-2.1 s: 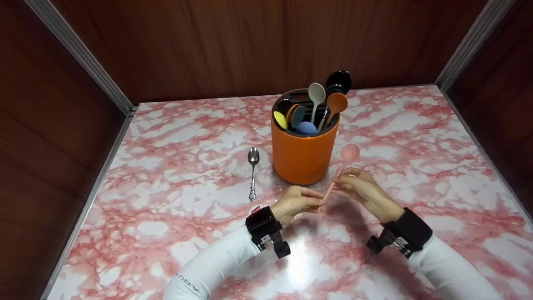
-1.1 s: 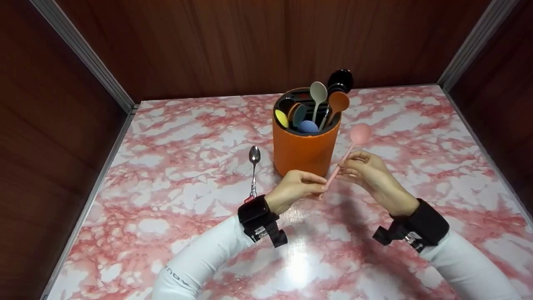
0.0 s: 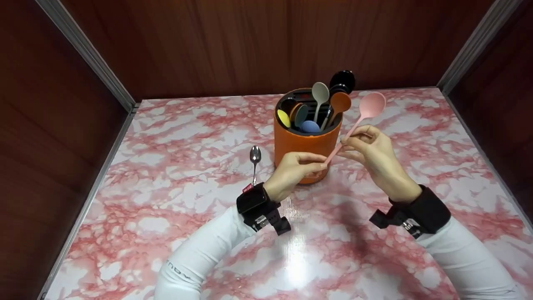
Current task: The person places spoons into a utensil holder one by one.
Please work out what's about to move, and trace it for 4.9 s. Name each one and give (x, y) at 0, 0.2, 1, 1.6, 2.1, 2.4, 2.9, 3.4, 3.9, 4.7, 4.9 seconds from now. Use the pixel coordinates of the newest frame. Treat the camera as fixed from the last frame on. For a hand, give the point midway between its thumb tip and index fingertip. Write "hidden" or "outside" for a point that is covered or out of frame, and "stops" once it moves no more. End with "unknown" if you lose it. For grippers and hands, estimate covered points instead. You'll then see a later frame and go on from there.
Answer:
pink plastic spoon: (351, 132) (352, 128) (372, 99) (371, 94) (362, 97) (353, 103) (342, 111) (323, 124) stops
left hand: (331, 161) (330, 159) (321, 161) (317, 166) (313, 173) (310, 177) (307, 182) (303, 183) (294, 180) (275, 173) (271, 171)
right hand: (350, 133) (350, 130) (368, 102) (366, 97) (358, 102) (350, 106) (344, 106) (348, 111) (351, 129) (343, 157) (344, 161)

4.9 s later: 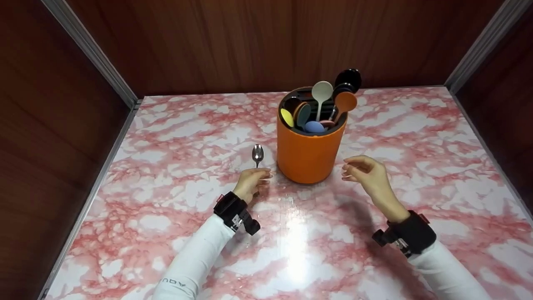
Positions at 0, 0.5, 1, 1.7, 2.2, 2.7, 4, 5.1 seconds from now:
ornate silver metal spoon: (257, 167) (257, 167) (257, 167) (257, 171) (256, 172) (266, 176) (288, 185) (290, 183)
left hand: (273, 170) (265, 160) (261, 159) (259, 165) (260, 167) (270, 169) (291, 180) (292, 177)
right hand: (348, 161) (350, 172) (351, 175) (351, 178) (346, 177) (337, 182) (306, 200) (309, 199)

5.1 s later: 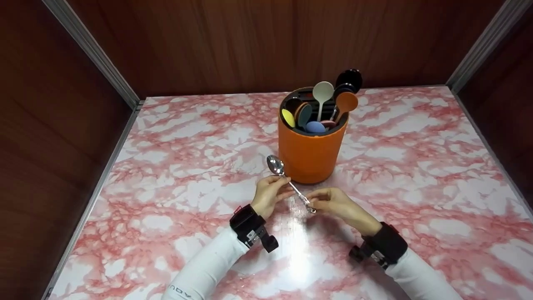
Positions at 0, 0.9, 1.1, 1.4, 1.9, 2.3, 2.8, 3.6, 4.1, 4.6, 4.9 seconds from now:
ornate silver metal spoon: (291, 183) (293, 185) (294, 185) (293, 184) (292, 179) (289, 176) (288, 168) (285, 151) (280, 125) (277, 102) (281, 102)
left hand: (293, 177) (296, 178) (296, 177) (295, 175) (293, 171) (291, 167) (288, 160) (283, 142) (280, 116) (278, 93) (283, 94)
right hand: (310, 199) (315, 201) (316, 201) (316, 199) (315, 195) (314, 190) (316, 182) (320, 168) (325, 167) (328, 173) (331, 174)

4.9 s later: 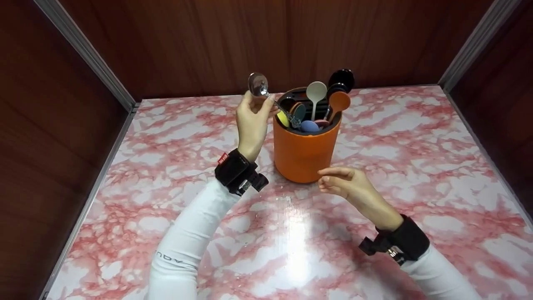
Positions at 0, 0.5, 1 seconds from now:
ornate silver metal spoon: (275, 103) (285, 111) (290, 118)
left hand: (277, 94) (288, 100) (291, 110)

